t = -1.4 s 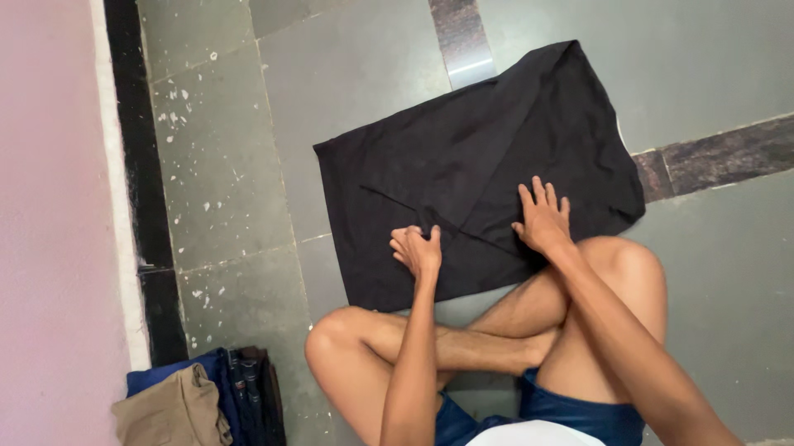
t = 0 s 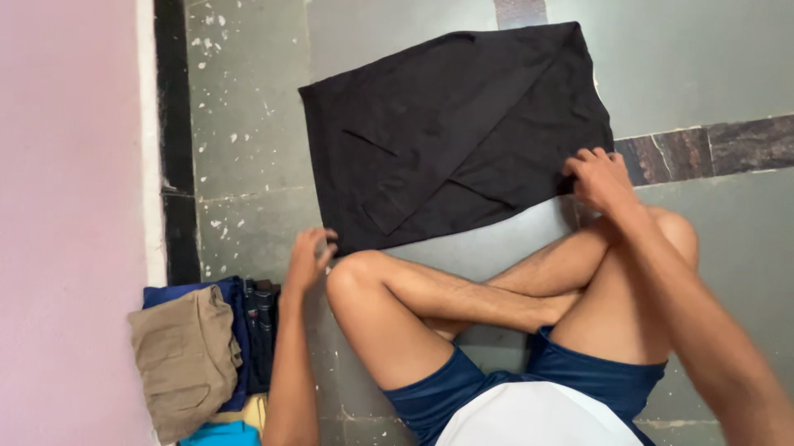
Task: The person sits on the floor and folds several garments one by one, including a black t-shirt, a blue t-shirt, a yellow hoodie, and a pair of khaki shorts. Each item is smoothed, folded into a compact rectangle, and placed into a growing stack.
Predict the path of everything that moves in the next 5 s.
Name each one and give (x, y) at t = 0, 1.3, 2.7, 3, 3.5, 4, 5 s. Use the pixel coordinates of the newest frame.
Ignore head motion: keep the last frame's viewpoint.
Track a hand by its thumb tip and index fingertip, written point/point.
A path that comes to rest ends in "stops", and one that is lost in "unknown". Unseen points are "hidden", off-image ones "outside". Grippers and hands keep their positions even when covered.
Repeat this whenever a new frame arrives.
black t-shirt with white print: (457, 136) (463, 132) (479, 175) (465, 172) (473, 172) (495, 168) (517, 140)
left hand: (335, 251)/(335, 234) (402, 195)/(382, 166) (355, 229)/(353, 213) (372, 205)/(351, 182) (376, 215)/(344, 179) (370, 210)/(350, 207) (392, 184)/(390, 170)
right hand: (577, 184)/(564, 169) (485, 186)/(487, 152) (577, 180)/(571, 176) (450, 184)/(452, 158) (571, 135)/(596, 109) (474, 194)/(485, 162) (450, 199)/(438, 196)

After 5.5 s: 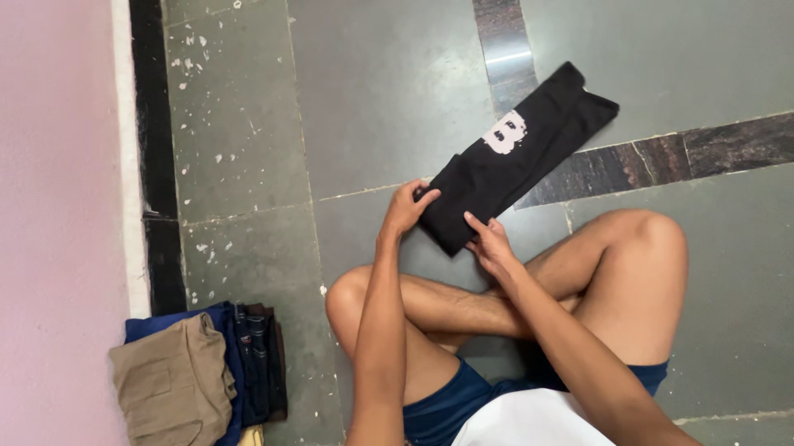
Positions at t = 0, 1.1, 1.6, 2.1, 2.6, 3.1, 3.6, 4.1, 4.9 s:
black t-shirt with white print: (515, 159) (501, 153) (456, 176) (455, 174) (479, 201) (475, 193) (469, 187) (454, 202) outside
left hand: (436, 191)/(426, 187) (432, 204)/(416, 201) (425, 199)/(421, 194) (448, 214)/(437, 204) (449, 217)/(427, 210) (439, 211)/(397, 215) (416, 196)/(422, 196) (425, 198)/(426, 187) (783, 366)/(755, 317)
right hand: (470, 214)/(470, 209) (460, 275)/(459, 212) (508, 244)/(482, 224) (472, 183)/(491, 159) (462, 230)/(454, 200) (460, 219)/(478, 182) (459, 230)/(459, 199) (484, 212)/(468, 203) outside

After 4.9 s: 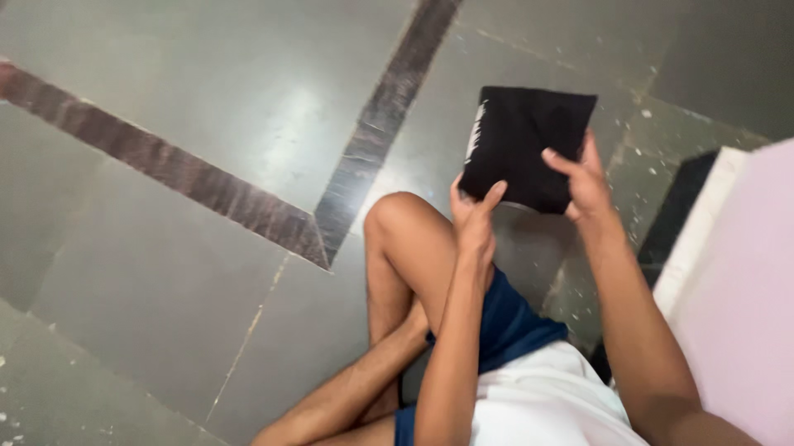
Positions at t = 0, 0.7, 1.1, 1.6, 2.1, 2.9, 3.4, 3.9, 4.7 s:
black t-shirt with white print: (527, 146) (587, 166) (577, 155) (597, 136) stops
bright blue sleeveless shirt: outside outside outside outside outside outside outside (163, 443) (254, 244)
left hand: (499, 184)/(467, 165) (526, 211)/(526, 200) (499, 185)/(500, 184) (366, 276)/(376, 257) outside outside outside outside (303, 279)/(281, 275)
right hand: (541, 157)/(562, 118) (536, 174)/(550, 148) (534, 159)/(561, 131) (536, 83)/(545, 66) (218, 440)/(213, 437) outside outside outside/(168, 426) (267, 236)/(266, 227)

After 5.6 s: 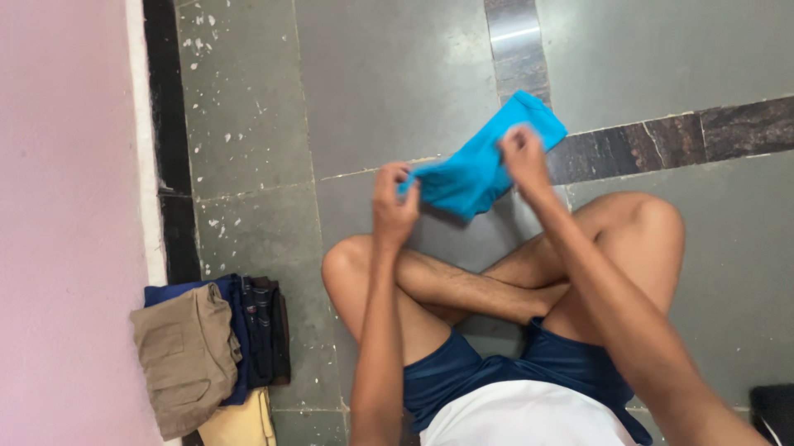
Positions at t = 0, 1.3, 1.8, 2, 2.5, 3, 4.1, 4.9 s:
bright blue sleeveless shirt: (484, 161) (468, 138) (494, 96) (519, 37) (482, 128) (489, 133) (508, 129) (512, 114)
left hand: (414, 180)/(406, 173) (423, 187)/(429, 154) (327, 93)/(330, 82) (271, 62)/(277, 30) (396, 226)/(403, 198) (348, 190)/(318, 181) (361, 160)/(356, 150) (436, 178)/(424, 143)
right hand: (498, 131)/(499, 139) (541, 170)/(543, 160) (674, 40)/(657, 26) (770, 13)/(756, 8) (617, 180)/(602, 159) (611, 178)/(611, 167) (482, 220)/(492, 189) (485, 221)/(488, 188)

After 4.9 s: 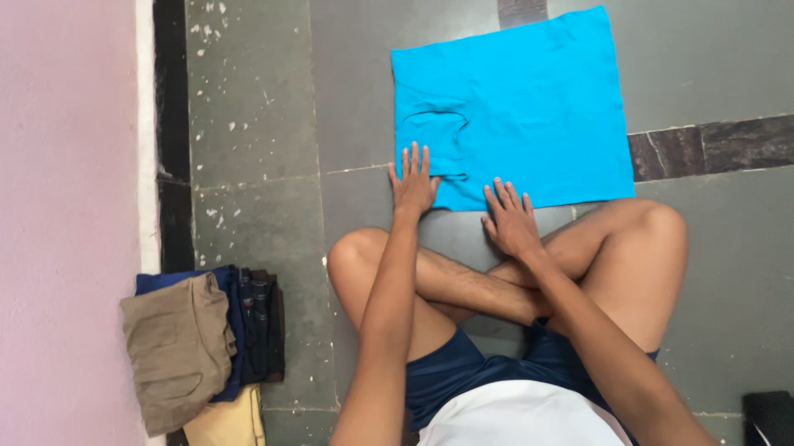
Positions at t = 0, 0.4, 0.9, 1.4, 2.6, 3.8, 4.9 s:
bright blue sleeveless shirt: (509, 114) (506, 120) (493, 126) (478, 120) (482, 124) (489, 152) (496, 143)
left hand: (438, 179)/(426, 146) (413, 224)/(416, 202) (394, 215)/(398, 209) (365, 171)/(362, 163) (388, 109)/(383, 82) (427, 188)/(404, 158) (409, 176)/(379, 165)
right hand: (485, 218)/(488, 187) (558, 193)/(552, 178) (581, 208)/(585, 180) (603, 167)/(601, 157) (542, 73)/(522, 42) (445, 177)/(449, 147) (513, 166)/(520, 134)

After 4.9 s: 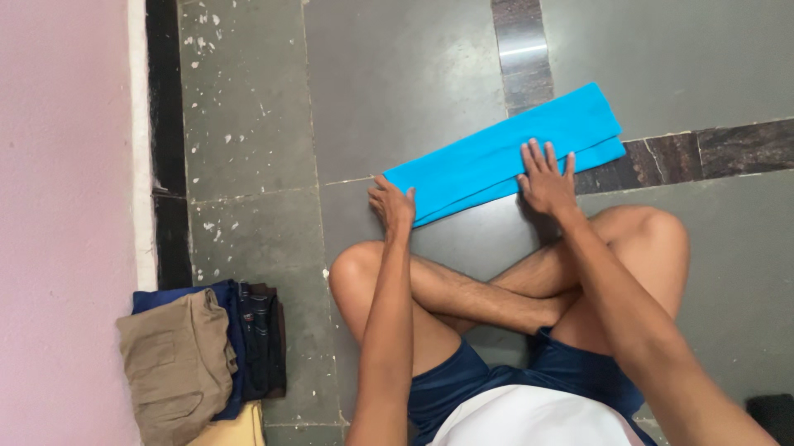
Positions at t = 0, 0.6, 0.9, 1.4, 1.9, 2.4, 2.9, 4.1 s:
bright blue sleeveless shirt: (502, 155) (502, 159) (496, 163) (497, 159) (489, 157) (481, 149) (481, 137) (496, 184)
left hand: (412, 188)/(381, 177) (419, 171)/(418, 169) (452, 202)/(450, 181) (450, 227)/(444, 173) (428, 178)/(401, 170) (462, 174)/(462, 155) (480, 181)/(466, 148) (472, 193)/(476, 177)
right hand: (520, 179)/(527, 145) (439, 206)/(438, 195) (462, 197)/(456, 199) (442, 185)/(447, 154) (445, 219)/(467, 171) (481, 173)/(479, 166) (466, 170)/(463, 143) (542, 189)/(535, 176)

